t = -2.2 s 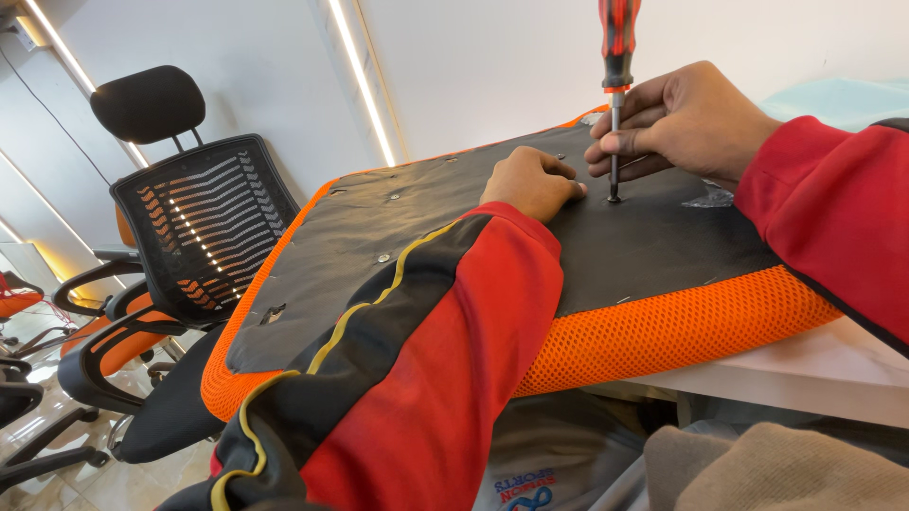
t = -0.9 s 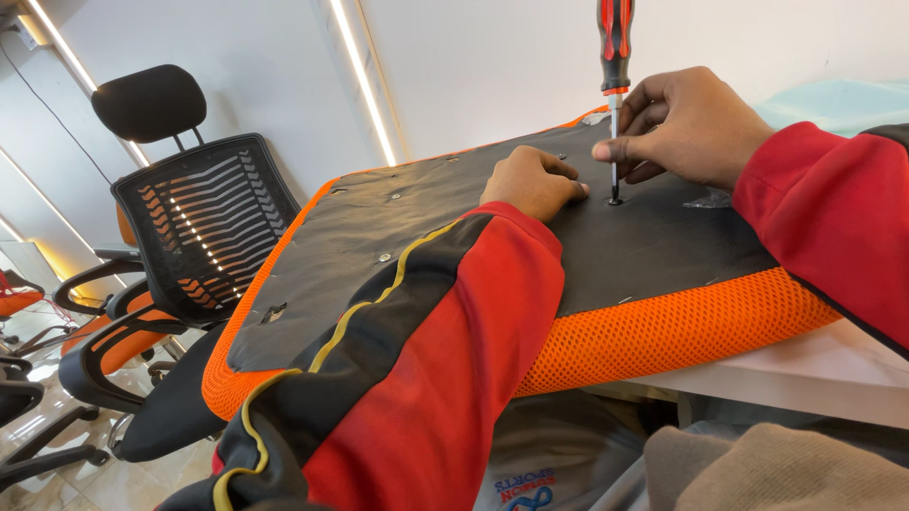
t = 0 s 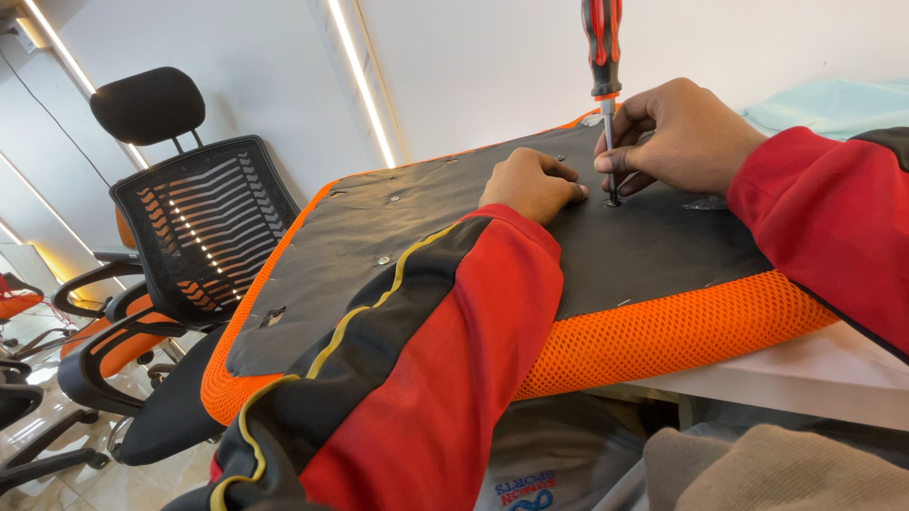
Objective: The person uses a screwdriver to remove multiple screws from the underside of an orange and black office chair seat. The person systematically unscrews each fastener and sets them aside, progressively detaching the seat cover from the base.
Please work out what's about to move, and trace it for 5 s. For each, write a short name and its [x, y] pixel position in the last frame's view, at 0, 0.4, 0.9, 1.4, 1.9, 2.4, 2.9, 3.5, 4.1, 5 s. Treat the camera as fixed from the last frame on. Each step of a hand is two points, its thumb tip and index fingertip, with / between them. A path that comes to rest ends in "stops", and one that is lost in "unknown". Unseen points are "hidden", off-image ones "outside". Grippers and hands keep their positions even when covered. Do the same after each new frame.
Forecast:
red and black screwdriver: [605, 82] [610, 81] [627, 56] [615, 73] [609, 78] [600, 81] [635, 63] [834, 10] [803, 71] [806, 86]
orange and black chair seat: [497, 264] [497, 264] [497, 264] [497, 264] [497, 264] [497, 264] [497, 264] [529, 249] [490, 236] [471, 240]
left hand: [581, 194]/[574, 179] [593, 142]/[600, 91] outside/[646, 38] [666, 11]/[631, 39] [662, 8]/[612, 40] [653, 11]/[607, 45] [660, 121]/[618, 110] [824, 137]/[771, 155] [678, 202]/[668, 207] [688, 253]/[657, 249]
right hand: [602, 160]/[603, 159] [607, 160]/[606, 154] [628, 155]/[618, 136] [618, 165]/[618, 160] [609, 170]/[612, 170] [602, 171]/[603, 181] [636, 136]/[609, 146] [740, 64]/[725, 74] [699, 104]/[680, 120] [714, 99]/[696, 115]

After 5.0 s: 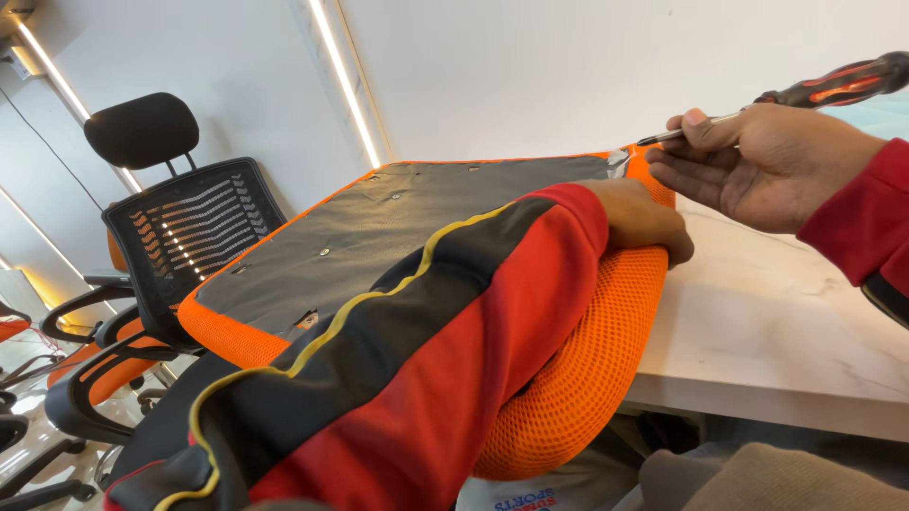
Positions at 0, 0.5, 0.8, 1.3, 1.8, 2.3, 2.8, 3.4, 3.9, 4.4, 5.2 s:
red and black screwdriver: [778, 102] [712, 57] [690, 73] [673, 92] [650, 93] [643, 82] [639, 82] [642, 80] [653, 79] [654, 80] [663, 77]
orange and black chair seat: [462, 255] [534, 266] [545, 273] [549, 269] [549, 269] [542, 251] [533, 245] stops
small black screw: hidden [639, 226] [639, 226] [639, 226] [643, 212] hidden hidden [649, 194] stops
left hand: [674, 264]/[644, 260] [763, 421]/[701, 287] [659, 225]/[641, 220] [650, 239]/[637, 222] [675, 236]/[601, 183] [670, 203]/[601, 177] [664, 205]/[596, 152] [642, 101]/[662, 104] [661, 114]/[645, 100] [602, 190]/[621, 158] [619, 200]/[623, 175]
right hand: [692, 115]/[676, 131] [659, 128]/[654, 140] [650, 143]/[654, 166] [652, 177]/[658, 186] [650, 183]/[651, 191] [636, 163]/[651, 169] [638, 161]/[633, 166] [643, 156]/[641, 151] [652, 154]/[631, 147] [656, 160]/[635, 140] [647, 146]/[638, 131]

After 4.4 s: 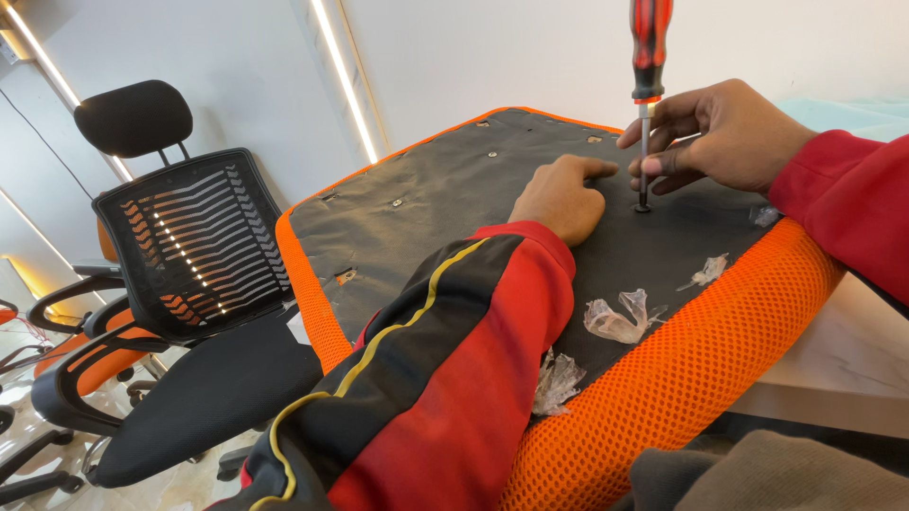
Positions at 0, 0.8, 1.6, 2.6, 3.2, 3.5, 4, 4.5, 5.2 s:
red and black screwdriver: [648, 84] [656, 81] [631, 82] [656, 74] [652, 73] [663, 72] [670, 69] [664, 67] [636, 71]
left hand: [594, 191]/[613, 160] [611, 202]/[615, 176] [618, 206]/[632, 181] [644, 216]/[635, 188] stops
right hand: [647, 163]/[628, 142] [639, 149]/[631, 134] [640, 139]/[632, 136] [642, 132]/[631, 122] [649, 129]/[634, 115] [644, 141]/[642, 129] [652, 125]/[639, 113] [655, 122]/[638, 113] [641, 137]/[633, 123]

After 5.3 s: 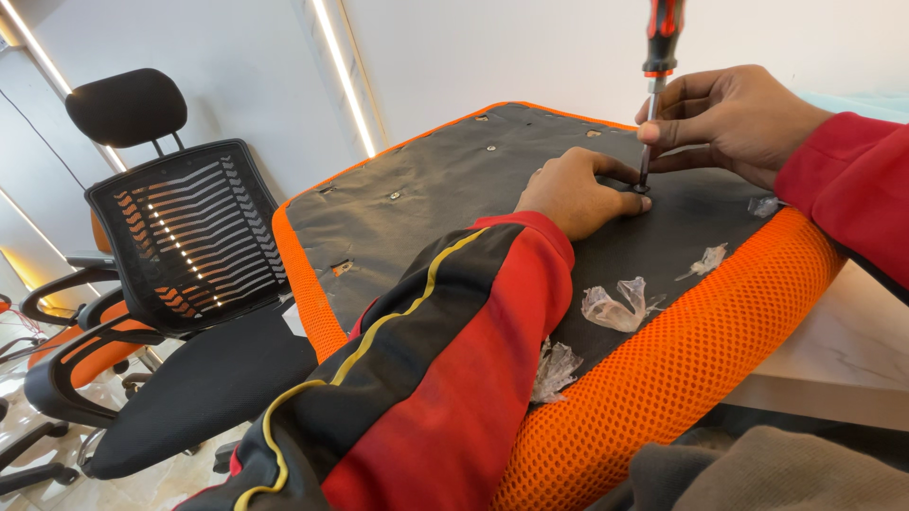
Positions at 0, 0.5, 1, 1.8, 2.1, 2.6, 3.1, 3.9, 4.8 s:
red and black screwdriver: [659, 60] [659, 57] [669, 54] [637, 56] [644, 55] [647, 53] [642, 54] [669, 93] [713, 66]
small black screw: [641, 189] [641, 187] [641, 186] [642, 186] [643, 185] [642, 185] [642, 184] hidden [589, 164]
left hand: [645, 209]/[635, 181] [645, 209]/[635, 182] [646, 209]/[635, 180] [647, 209]/[635, 181] [646, 209]/[634, 181] [645, 209]/[634, 180] [647, 205]/[635, 180] [647, 204]/[632, 184] [580, 145]/[591, 180]
right hand: [646, 130]/[640, 122] [649, 118]/[634, 101] [652, 118]/[636, 116] [643, 118]/[627, 116] [650, 117]/[629, 118] [649, 123]/[633, 120] [643, 132]/[637, 124] [636, 137]/[624, 145] [681, 92]/[683, 107]

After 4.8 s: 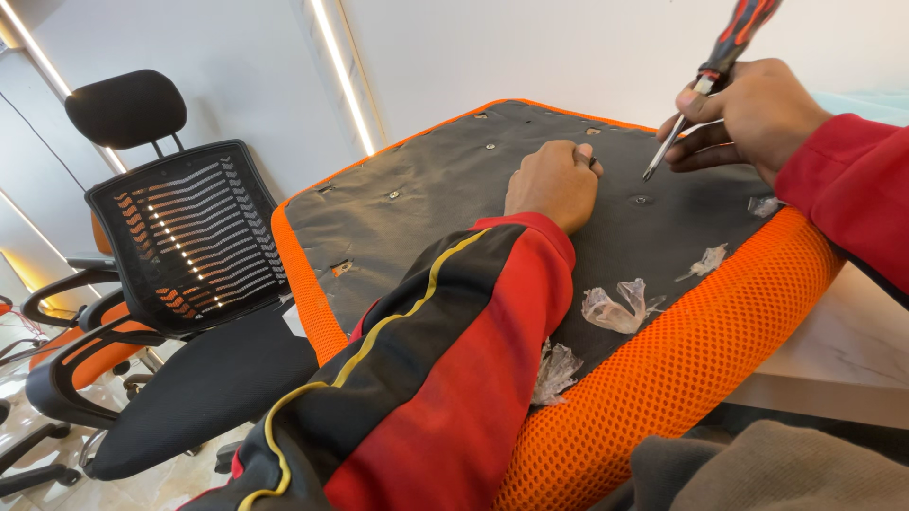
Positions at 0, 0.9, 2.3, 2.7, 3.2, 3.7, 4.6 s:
red and black screwdriver: [716, 65] [674, 76] [726, 29] [765, 76] [768, 143] [778, 122] [739, 116]
orange and black chair seat: [525, 236] [525, 236] [515, 235] [525, 242] [516, 263] [515, 270] [468, 274]
left hand: [582, 144]/[592, 179] [537, 113]/[563, 133] [551, 167]/[548, 198] [555, 175]/[548, 198] [577, 176]/[542, 188] [618, 167]/[594, 172] [573, 180]/[555, 180]
right hand: [684, 91]/[685, 106] [648, 115]/[649, 121] [675, 51]/[680, 55] [733, 91]/[718, 103] [735, 145]/[717, 161] [745, 114]/[728, 124] [676, 128]/[665, 135]

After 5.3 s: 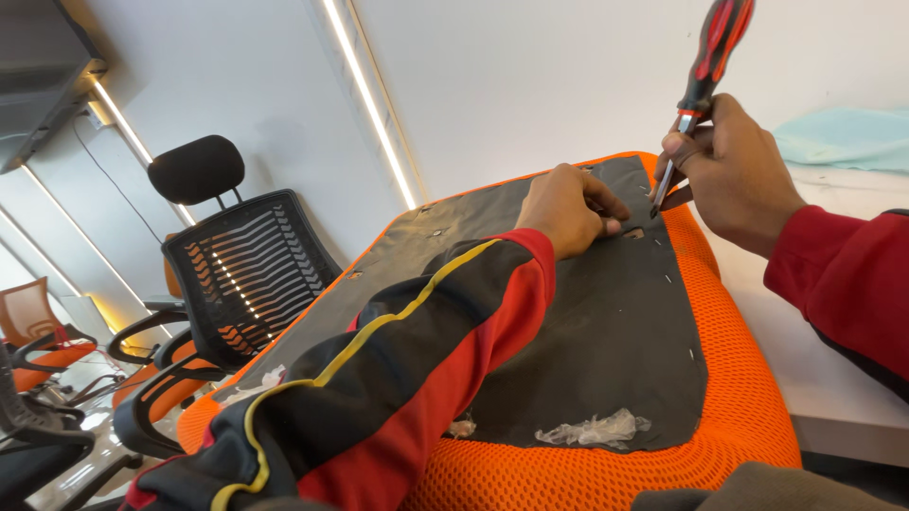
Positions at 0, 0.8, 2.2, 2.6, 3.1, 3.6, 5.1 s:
red and black screwdriver: [696, 99] [654, 103] [626, 128] [643, 110] [649, 101] [646, 90] [636, 77]
small black screw: hidden [625, 227] [607, 231] [618, 226] [614, 220] [614, 220] [614, 211]
left hand: [613, 228]/[621, 208] [630, 242]/[577, 165] [618, 243]/[604, 162] [620, 243]/[596, 164] [611, 236]/[599, 170] [610, 232]/[603, 164] [614, 226]/[605, 154]
right hand: [670, 135]/[681, 137] [641, 141]/[645, 138] [615, 169]/[604, 173] [629, 150]/[622, 165] [626, 141]/[622, 158] [626, 147]/[617, 148] [622, 139]/[618, 124]

